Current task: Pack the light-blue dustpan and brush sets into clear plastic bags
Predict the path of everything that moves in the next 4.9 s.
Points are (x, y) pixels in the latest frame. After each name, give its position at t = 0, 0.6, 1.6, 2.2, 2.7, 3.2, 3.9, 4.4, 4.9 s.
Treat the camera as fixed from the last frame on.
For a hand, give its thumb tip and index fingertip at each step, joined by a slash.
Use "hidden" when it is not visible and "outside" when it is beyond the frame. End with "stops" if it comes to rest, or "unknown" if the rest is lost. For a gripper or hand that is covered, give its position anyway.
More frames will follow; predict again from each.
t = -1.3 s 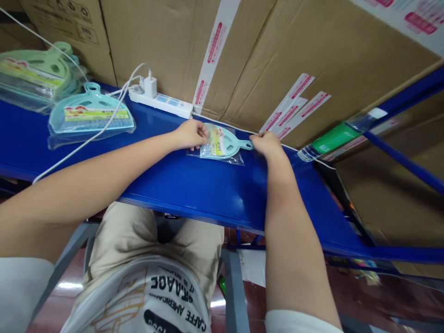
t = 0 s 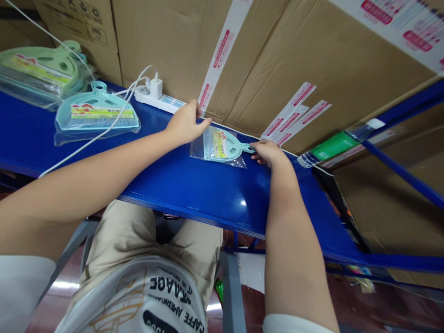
left hand: (209, 122)/(202, 118) (202, 128)/(192, 131) (196, 125)/(207, 115) (195, 124)/(200, 122) (195, 124)/(197, 124) (194, 123)/(196, 124) stops

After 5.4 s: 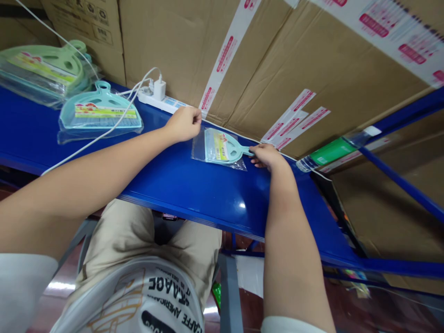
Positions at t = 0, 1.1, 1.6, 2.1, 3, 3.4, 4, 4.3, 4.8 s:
left hand: (195, 127)/(199, 128) (193, 128)/(198, 130) (195, 136)/(202, 139) (207, 128)/(210, 120) (200, 140)/(204, 132) (200, 140)/(203, 131) (198, 143)/(202, 135) stops
right hand: (248, 149)/(248, 152) (254, 147)/(254, 148) (149, 228)/(150, 235) (145, 255)/(142, 253) (244, 146)/(242, 147) (243, 148)/(239, 149) (250, 152)/(250, 152) stops

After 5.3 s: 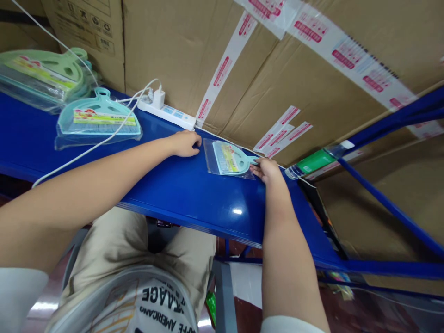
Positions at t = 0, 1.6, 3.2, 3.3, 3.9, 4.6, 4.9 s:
small light-blue dustpan and brush set in clear bag: (232, 159) (271, 169) (278, 174) stops
light-blue dustpan and brush set: (99, 117) (99, 117) hidden hidden (103, 136) (177, 147) (201, 155)
clear plastic bag: (98, 126) (98, 126) hidden hidden (102, 144) (170, 149) (194, 156)
right hand: (252, 162)/(250, 156) (264, 176)/(260, 170) (211, 156)/(207, 158) (211, 157)/(207, 158) (209, 158)/(205, 161) (217, 142)/(216, 152) (220, 156)/(224, 152)

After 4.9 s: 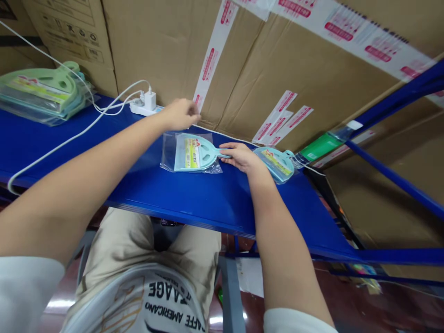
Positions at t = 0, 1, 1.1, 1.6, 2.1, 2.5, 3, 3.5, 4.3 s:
light-blue dustpan and brush set: (195, 153) (209, 140) (208, 139) (205, 141) (183, 106) (192, 103) (196, 105) (197, 113) (208, 132)
clear plastic bag: (190, 154) (208, 142) (207, 141) (211, 146) (209, 147) (208, 147) (202, 146) (206, 149) (206, 149)
left hand: (199, 122)/(197, 119) (191, 137)/(192, 140) (195, 134)/(193, 138) (197, 134)/(190, 133) (167, 104)/(164, 101) (173, 101)/(173, 100) (178, 102)/(176, 102) (183, 110)/(183, 108) (205, 131)/(193, 122)
right hand: (216, 151)/(220, 147) (238, 132)/(239, 131) (236, 133)/(240, 133) (226, 142)/(230, 141) unknown

